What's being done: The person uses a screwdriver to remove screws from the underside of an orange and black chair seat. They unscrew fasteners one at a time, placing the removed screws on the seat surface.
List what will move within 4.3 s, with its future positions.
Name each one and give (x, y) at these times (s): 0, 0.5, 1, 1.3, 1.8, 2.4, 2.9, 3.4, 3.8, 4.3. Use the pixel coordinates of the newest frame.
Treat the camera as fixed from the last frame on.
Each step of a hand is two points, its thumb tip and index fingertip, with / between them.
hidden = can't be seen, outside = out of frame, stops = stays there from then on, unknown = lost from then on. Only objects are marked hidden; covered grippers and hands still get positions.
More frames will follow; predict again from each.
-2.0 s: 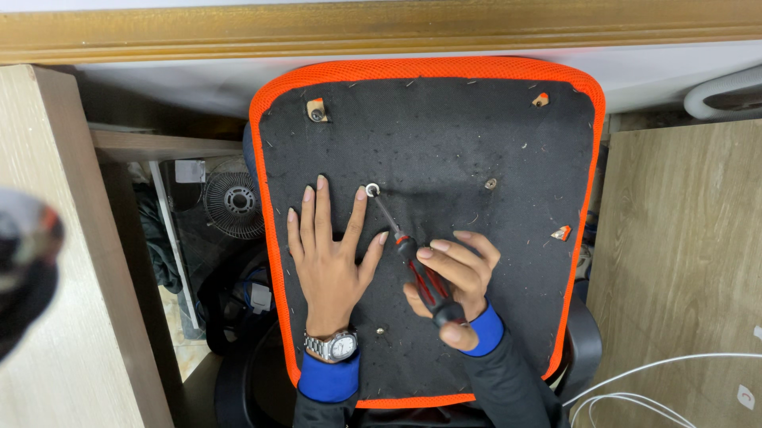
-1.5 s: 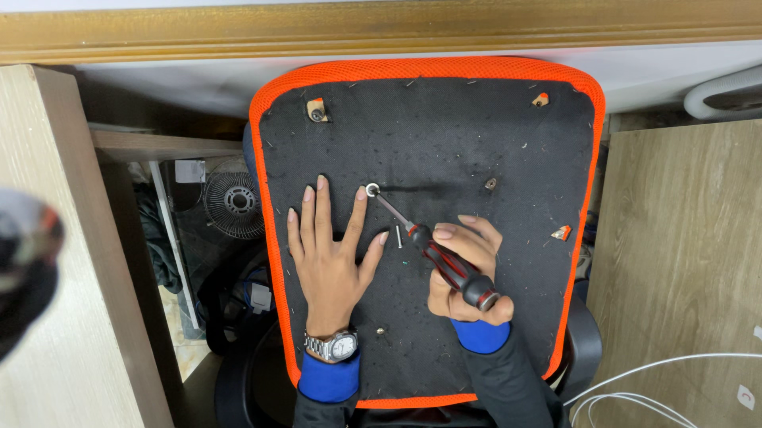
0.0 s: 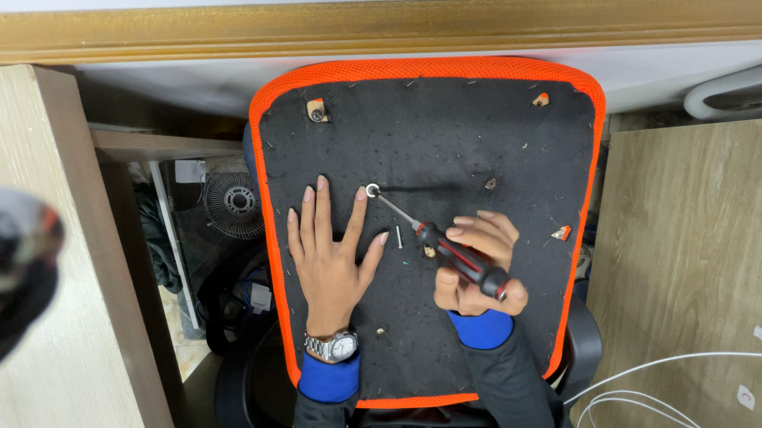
red and black screwdriver: (450, 251) (450, 253) (443, 260) (444, 259) (455, 251) (446, 258) (453, 252) (463, 240) (462, 242) (454, 254)
right hand: (441, 267)/(518, 280) (448, 265)/(519, 280) (434, 257)/(498, 292) (431, 273)/(488, 283) (446, 263)/(520, 275) (431, 267)/(494, 289) (441, 268)/(503, 272) (460, 263)/(532, 258) (457, 267)/(532, 258) (449, 275)/(519, 283)

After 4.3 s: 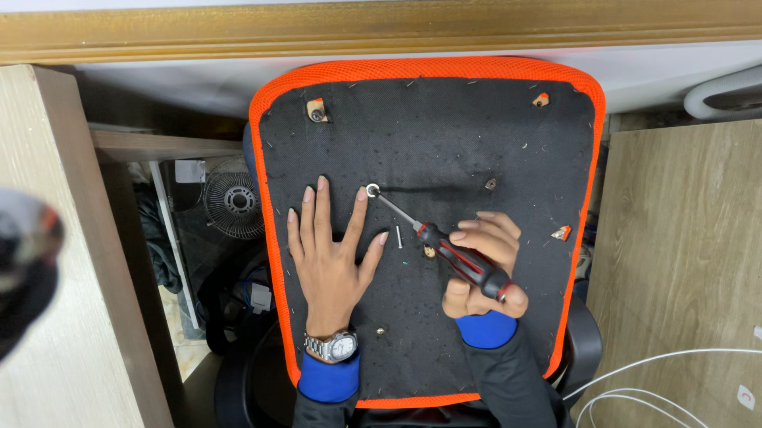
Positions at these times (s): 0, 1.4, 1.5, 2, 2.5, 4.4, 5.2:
red and black screwdriver: (452, 253) (455, 249) (450, 251) (447, 252) (441, 262) (447, 252) (434, 263)
right hand: (448, 275)/(518, 283) (446, 253)/(521, 268) (438, 257)/(509, 273) (437, 264)/(503, 273) (434, 279)/(496, 298) (445, 262)/(497, 276) (427, 270)/(478, 302)

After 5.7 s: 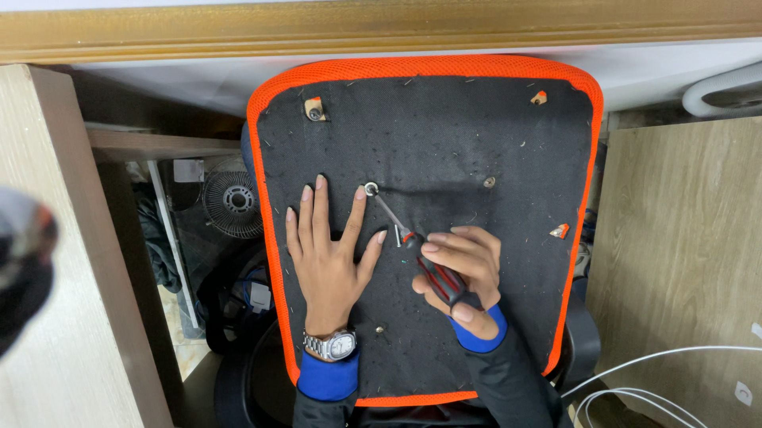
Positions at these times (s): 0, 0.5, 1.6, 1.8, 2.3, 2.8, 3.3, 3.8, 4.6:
red and black screwdriver: (430, 265) (429, 265) (452, 249) (459, 245) (449, 254) (456, 240) (570, 263) (568, 255) (556, 247)
right hand: (412, 272)/(461, 308) (418, 269)/(463, 305) (442, 261)/(507, 272) (466, 261)/(539, 266) (458, 257)/(526, 300) (455, 234)/(516, 258) (564, 272)/(666, 324) (557, 264)/(655, 306) (571, 262)/(638, 288)

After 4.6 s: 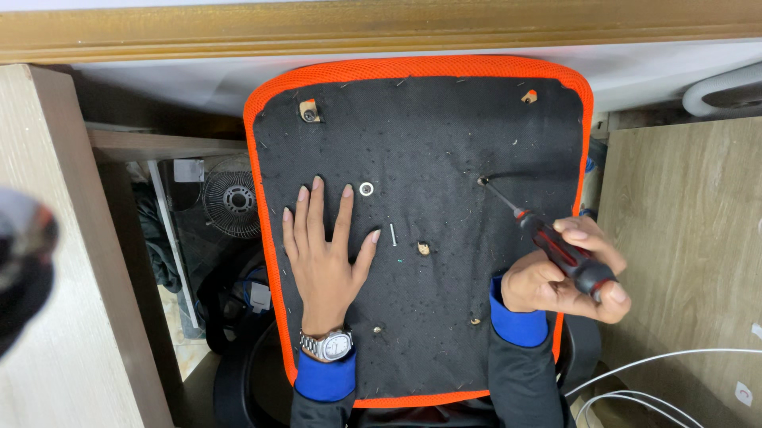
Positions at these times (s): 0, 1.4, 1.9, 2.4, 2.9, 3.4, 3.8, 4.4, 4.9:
red and black screwdriver: (552, 244) (554, 234) (562, 233) (574, 232) (576, 232) (569, 223) (541, 218) (549, 238) (546, 236)
orange and black chair seat: (417, 229) (415, 226) (419, 227) (419, 227) (419, 228) (410, 232) (401, 230) (409, 230) (408, 230)
right hand: (568, 259)/(633, 283) (581, 269)/(567, 227) (586, 275)/(590, 230) (615, 267)/(597, 223) (624, 268)/(598, 221) (607, 269)/(582, 213) (546, 232)/(609, 210) (551, 256)/(631, 274) (556, 269)/(619, 268)

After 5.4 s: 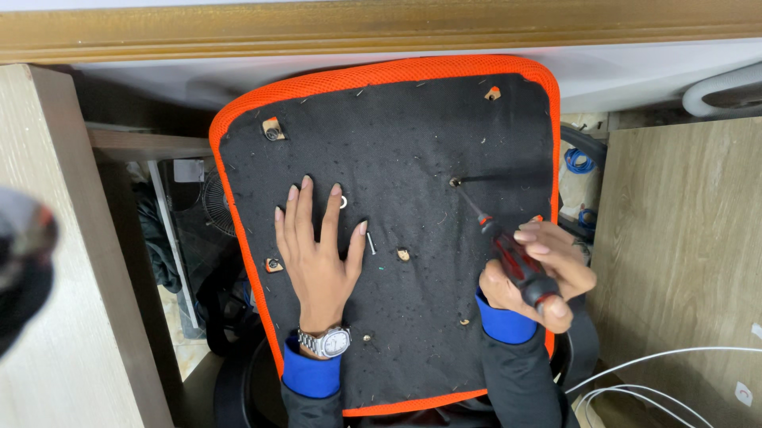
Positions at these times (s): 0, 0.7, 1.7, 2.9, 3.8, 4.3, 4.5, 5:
red and black screwdriver: (508, 248) (519, 251) (547, 241) (530, 250) (524, 251) (524, 250) (513, 258) (512, 260)
left hand: (361, 222)/(335, 190) (357, 221)/(340, 197) (361, 224)/(349, 202) stops
right hand: (504, 260)/(566, 300) (527, 286)/(579, 299) (559, 262)/(638, 283) (541, 272)/(611, 289) (540, 274)/(601, 299) (534, 274)/(598, 298) (511, 288)/(573, 314) (517, 291)/(569, 311)

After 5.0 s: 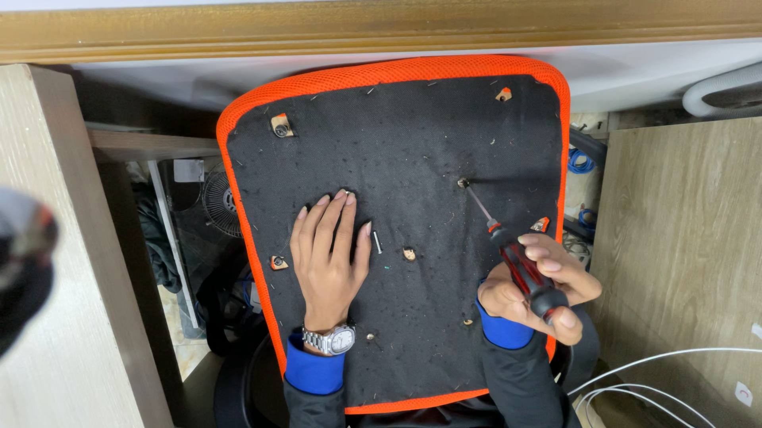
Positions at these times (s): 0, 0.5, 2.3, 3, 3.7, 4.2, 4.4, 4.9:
red and black screwdriver: (517, 258) (518, 255) (523, 253) (522, 254) (537, 250) (520, 257) (518, 260) (536, 257)
right hand: (521, 290)/(575, 310) (530, 292)/(584, 308) (534, 281)/(591, 302) (527, 292)/(584, 299) (546, 276)/(613, 297) (529, 294)/(581, 304) (528, 295)/(581, 311) (544, 274)/(619, 304)

